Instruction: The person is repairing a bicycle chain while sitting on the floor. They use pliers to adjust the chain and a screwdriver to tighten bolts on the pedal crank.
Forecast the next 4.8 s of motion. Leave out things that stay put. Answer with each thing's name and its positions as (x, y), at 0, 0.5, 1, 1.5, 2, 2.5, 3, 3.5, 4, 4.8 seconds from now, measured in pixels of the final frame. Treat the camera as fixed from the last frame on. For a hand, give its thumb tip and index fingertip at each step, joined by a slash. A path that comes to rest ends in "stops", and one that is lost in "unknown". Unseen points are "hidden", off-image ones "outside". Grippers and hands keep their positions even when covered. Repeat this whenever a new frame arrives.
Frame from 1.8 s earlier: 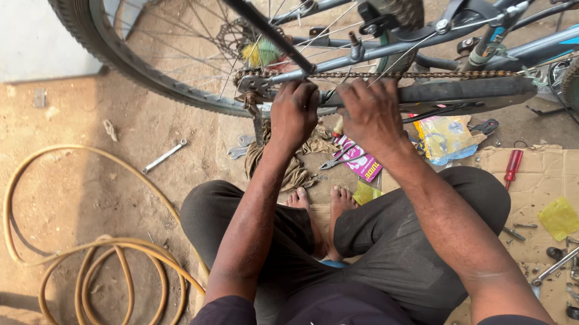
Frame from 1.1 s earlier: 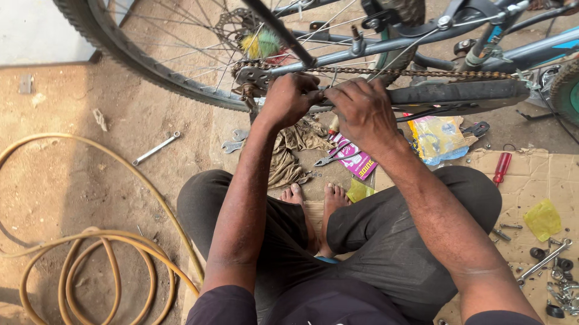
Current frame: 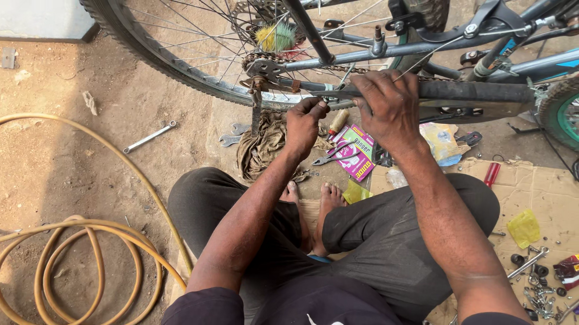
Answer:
black chain guard: (434, 93) (437, 115) (447, 90) (451, 88) (438, 98) (430, 98) (434, 96) (433, 92) (436, 108) (433, 110)
left hand: (324, 102)/(327, 102) (308, 104)/(306, 103) (328, 94)/(323, 84) (324, 75)/(319, 75) (308, 101)/(317, 96) (316, 102)/(317, 95) (322, 100)/(319, 96) (318, 96)/(323, 85) (321, 108)/(324, 104) (301, 66)/(300, 67)
right hand: (358, 101)/(355, 77) (351, 122)/(350, 101) (381, 95)/(380, 79) (380, 92)/(386, 81) (341, 96)/(333, 96) (339, 100)/(332, 102) (342, 97)/(338, 97) (338, 103)/(334, 104) (353, 95)/(350, 90) (344, 97)/(348, 96)

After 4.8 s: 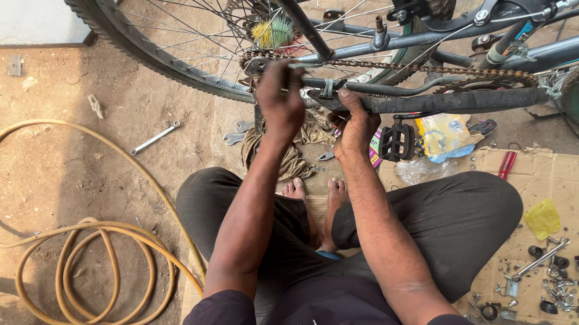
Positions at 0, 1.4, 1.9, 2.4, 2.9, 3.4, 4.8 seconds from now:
black chain guard: (439, 102) (443, 77) (446, 79) (444, 78) (441, 78) (439, 82) (436, 86)
left hand: (297, 67)/(297, 67) (323, 85)/(319, 77) (319, 90)/(322, 81) (320, 95)/(321, 82) (320, 94)/(316, 82) (319, 97)/(322, 81) (316, 99)/(318, 89)
right hand: (345, 94)/(348, 93) (321, 105)/(324, 111) (334, 101)/(328, 100) (332, 107)/(323, 105) (340, 97)/(332, 89) (332, 93)/(328, 92) (324, 105)/(321, 105)

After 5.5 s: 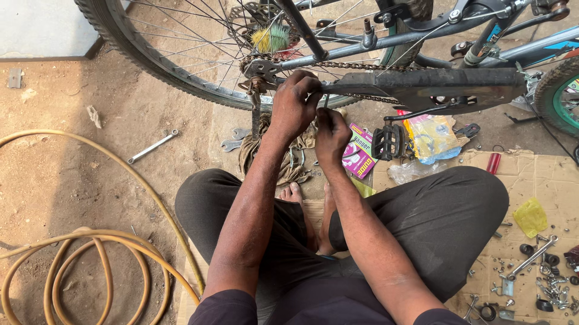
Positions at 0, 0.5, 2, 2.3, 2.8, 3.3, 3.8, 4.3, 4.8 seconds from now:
black chain guard: (427, 84) (424, 87) (425, 86) (413, 85) (415, 91) (411, 91) (413, 91) (409, 90) (405, 92)
pale green tie string: (326, 97) (327, 90) hidden hidden hidden (305, 92) (305, 88) (302, 89) (271, 102)
left hand: (320, 93)/(318, 88) (317, 99)/(318, 91) (340, 78)/(333, 85) (310, 76)/(319, 74) (325, 81)/(318, 90) (297, 88)/(297, 93) (294, 91)/(287, 73) (296, 94)/(300, 84) (269, 79)/(266, 69)
right hand: (321, 112)/(319, 109) (330, 108)/(335, 103) (340, 104)/(344, 90) (364, 97)/(337, 100) (356, 100)/(334, 102) (325, 109)/(328, 107) (330, 105)/(327, 104) (346, 98)/(323, 100) (338, 92)/(324, 102)

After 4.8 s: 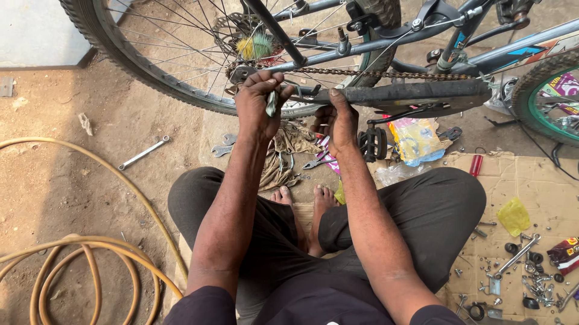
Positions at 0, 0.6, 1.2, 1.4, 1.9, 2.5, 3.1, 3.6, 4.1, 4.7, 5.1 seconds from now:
black chain guard: (400, 94) (403, 93) (408, 89) (407, 91) (408, 92) (408, 95) (405, 93) (409, 96) (413, 93) (404, 89) (403, 86)
pale green tie string: (272, 101) (289, 95) (298, 98) (299, 96) (299, 102) (304, 109) (293, 98) (299, 99) (305, 100) (327, 126) (305, 116)
left hand: (271, 79)/(269, 69) (289, 115)/(283, 97) (294, 111)/(295, 93) (295, 106)/(294, 101) (295, 106)/(294, 104) (297, 119)/(292, 121) (285, 81)/(279, 92) (289, 84)/(284, 88) (295, 91)/(291, 89) (299, 91)/(303, 84) (297, 84)/(296, 80)
right hand: (336, 93)/(323, 103) (326, 110)/(327, 97) (317, 116)/(322, 101) (307, 113)/(309, 96) (305, 108)/(306, 107) (307, 117)/(304, 118) (304, 105)/(310, 84) (303, 100)/(298, 90) (302, 110)/(301, 117) (316, 117)/(314, 127) (313, 113)/(314, 107)

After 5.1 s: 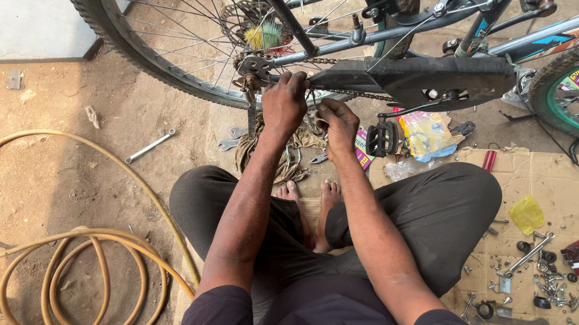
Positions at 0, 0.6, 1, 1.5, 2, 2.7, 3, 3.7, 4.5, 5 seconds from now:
pale green tie string: (313, 113) (308, 99) (311, 90) (309, 98) (304, 98) (308, 95) (309, 93) (310, 93) (317, 100) (315, 113)
left hand: (305, 80)/(304, 76) (309, 86)/(307, 80) (308, 86)/(308, 82) (305, 87)/(306, 83) (292, 94)/(289, 87) (301, 99)/(302, 96) (308, 101)/(307, 101) (311, 98)/(304, 96) (305, 103)/(306, 99) (295, 99)/(297, 94)
right hand: (322, 109)/(322, 103) (315, 96)/(315, 95) (307, 99)/(305, 102) (314, 101)/(313, 96) (314, 101)/(314, 98) (312, 99)/(308, 96) (318, 101)/(316, 95) (317, 105)/(313, 95) (320, 109)/(321, 116) (309, 140)/(307, 132)

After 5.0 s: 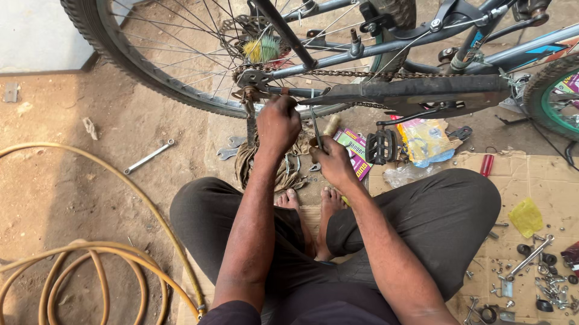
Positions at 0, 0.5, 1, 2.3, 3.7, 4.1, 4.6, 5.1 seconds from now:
pale green tie string: (314, 117) (318, 108) (318, 108) hidden (321, 126) (321, 125) (316, 124) (305, 134)
left hand: (294, 104)/(297, 98) (304, 104)/(300, 92) (305, 95)/(303, 87) (286, 86)/(286, 81) (308, 103)/(308, 109) (306, 105)/(308, 108) (309, 107)/(311, 112) (302, 95)/(304, 103)
right hand: (308, 144)/(307, 137) (329, 178)/(329, 164) (337, 142)/(357, 141) (362, 111)/(351, 104) (343, 115)/(338, 113) (335, 122)/(334, 119) (321, 121)/(326, 119) (311, 198)/(301, 197)

